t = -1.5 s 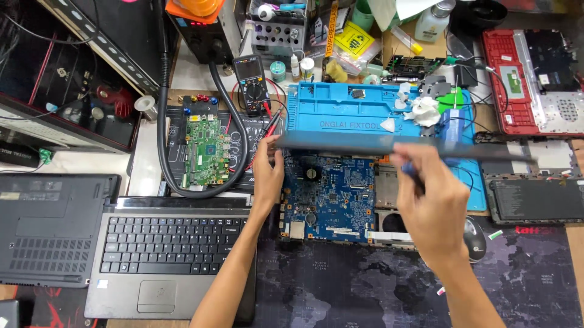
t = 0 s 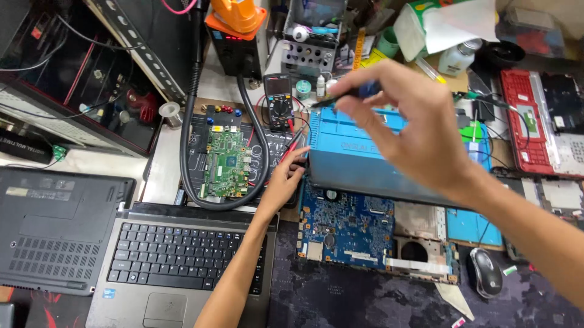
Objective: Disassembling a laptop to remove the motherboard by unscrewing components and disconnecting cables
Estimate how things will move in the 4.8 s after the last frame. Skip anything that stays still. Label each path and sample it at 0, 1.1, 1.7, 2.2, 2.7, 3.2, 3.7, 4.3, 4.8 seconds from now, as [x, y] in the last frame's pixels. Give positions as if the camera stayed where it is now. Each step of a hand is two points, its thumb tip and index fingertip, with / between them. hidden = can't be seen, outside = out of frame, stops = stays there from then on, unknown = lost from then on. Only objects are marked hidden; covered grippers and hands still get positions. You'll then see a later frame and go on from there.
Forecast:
black screwdriver with blue cap: [351, 95] [293, 53] hidden hidden [284, 61] stops
left hand: [303, 167]/[310, 146] [300, 168]/[308, 146] [301, 167]/[309, 147] [302, 168]/[309, 146] [305, 177]/[309, 153] [321, 202]/[322, 179] [320, 201]/[323, 178] [311, 194]/[318, 186] [305, 187]/[312, 179]
right hand: [341, 104]/[340, 91] [289, 57]/[290, 49] [289, 55]/[283, 52] [287, 77]/[280, 67] [345, 163]/[342, 156] [381, 221]/[376, 214] [402, 202]/[402, 197] [398, 203]/[398, 201] [399, 201]/[397, 199]

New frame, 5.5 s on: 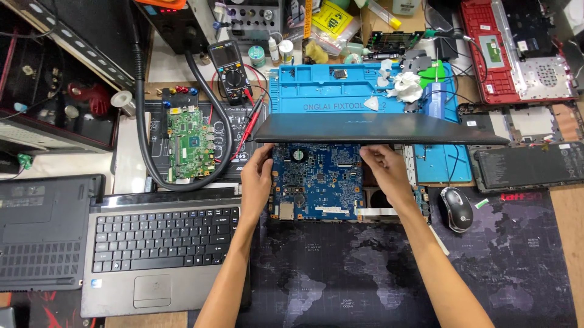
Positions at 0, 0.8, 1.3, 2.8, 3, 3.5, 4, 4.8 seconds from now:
blue laptop motherboard: [316, 180] [315, 182] [321, 187] [310, 203] [306, 204] [307, 206] [309, 202] [313, 200]
left hand: [268, 159]/[273, 142] [268, 161]/[267, 142] [259, 160]/[268, 149] [264, 190]/[273, 195] [260, 193]/[264, 192] [254, 197]/[260, 198] [261, 191]/[262, 192] [268, 186]/[266, 186]
right hand: [360, 151]/[360, 150] [357, 151]/[358, 144] [358, 153]/[357, 147] [367, 151]/[367, 135] [374, 144]/[366, 135] [370, 150]/[361, 146] [386, 179]/[366, 187] [385, 148]/[365, 156]

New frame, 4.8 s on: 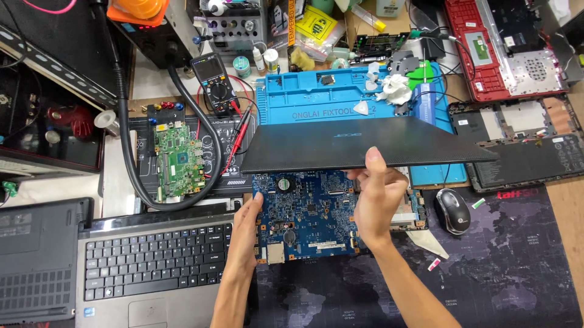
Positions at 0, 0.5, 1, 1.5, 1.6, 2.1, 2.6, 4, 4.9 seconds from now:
blue laptop motherboard: [306, 210] [309, 225] [385, 248] [433, 231] [434, 231] [435, 227] [418, 205] [301, 201] [279, 187]
black Acer laptop chassis with lid: [356, 164] [385, 171] [534, 186] outside outside outside [580, 146] [536, 154] [536, 154]
left hand: [258, 200]/[257, 198] [252, 209]/[248, 203] [332, 210]/[324, 205] [394, 188]/[375, 188] [397, 187]/[377, 188] [398, 184]/[381, 186] [380, 170]/[364, 176] [298, 195]/[324, 207] [316, 200]/[340, 211]
right hand: [373, 157]/[354, 165] [421, 164]/[435, 200] outside outside outside outside outside [343, 165]/[332, 158] [339, 163]/[335, 164]

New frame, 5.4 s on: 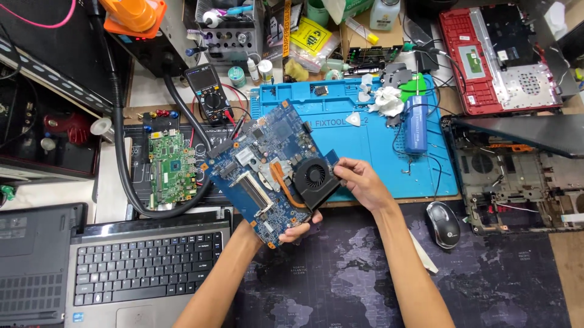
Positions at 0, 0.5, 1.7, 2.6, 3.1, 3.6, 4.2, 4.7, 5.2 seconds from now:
blue laptop motherboard: [271, 173] [293, 138] [285, 139] [285, 137] [261, 139] [267, 140] [279, 141] [286, 141] [297, 146]
small white scrap of tape: hidden hidden hidden [335, 169] [344, 169] [340, 148] [352, 131] hidden hidden
left hand: [301, 202]/[329, 223] [338, 202]/[330, 196] [306, 176]/[304, 172] [306, 177]/[304, 171] [283, 169]/[287, 172] [291, 172]/[293, 171] [303, 175]/[299, 167] [312, 178]/[302, 167] [317, 197]/[303, 180]
right hand: [334, 168]/[333, 171] [344, 160]/[341, 161] [336, 167]/[336, 171] [337, 166]/[337, 171] [345, 162]/[345, 167] [345, 147]/[341, 149] [352, 134]/[348, 125] [341, 154]/[336, 145] [343, 161]/[341, 146]

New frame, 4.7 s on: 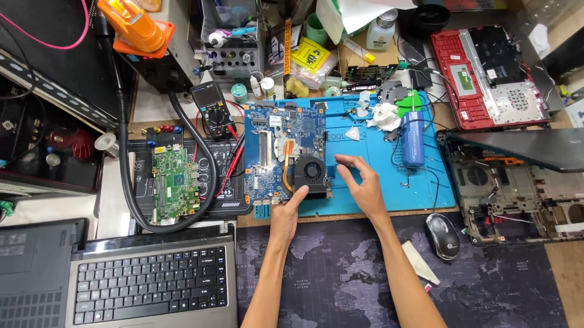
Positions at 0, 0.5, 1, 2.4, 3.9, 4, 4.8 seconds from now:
blue laptop motherboard: [286, 153] [297, 158] [311, 184] [313, 185] [310, 189] [309, 185] [311, 194]
black screwdriver with blue cap: [201, 70] [201, 70] [201, 70] [201, 70] [201, 70] [201, 70] [272, 73]
left hand: [311, 189]/[301, 178] [316, 207]/[302, 190] [271, 227]/[271, 198] [312, 227]/[304, 202] [276, 176]/[275, 159] stops
right hand: [339, 165]/[334, 157] [341, 172]/[339, 158] [355, 187]/[349, 173] [340, 159]/[338, 155] [233, 114]/[213, 96] [227, 106]/[192, 78] [261, 100]/[259, 71]

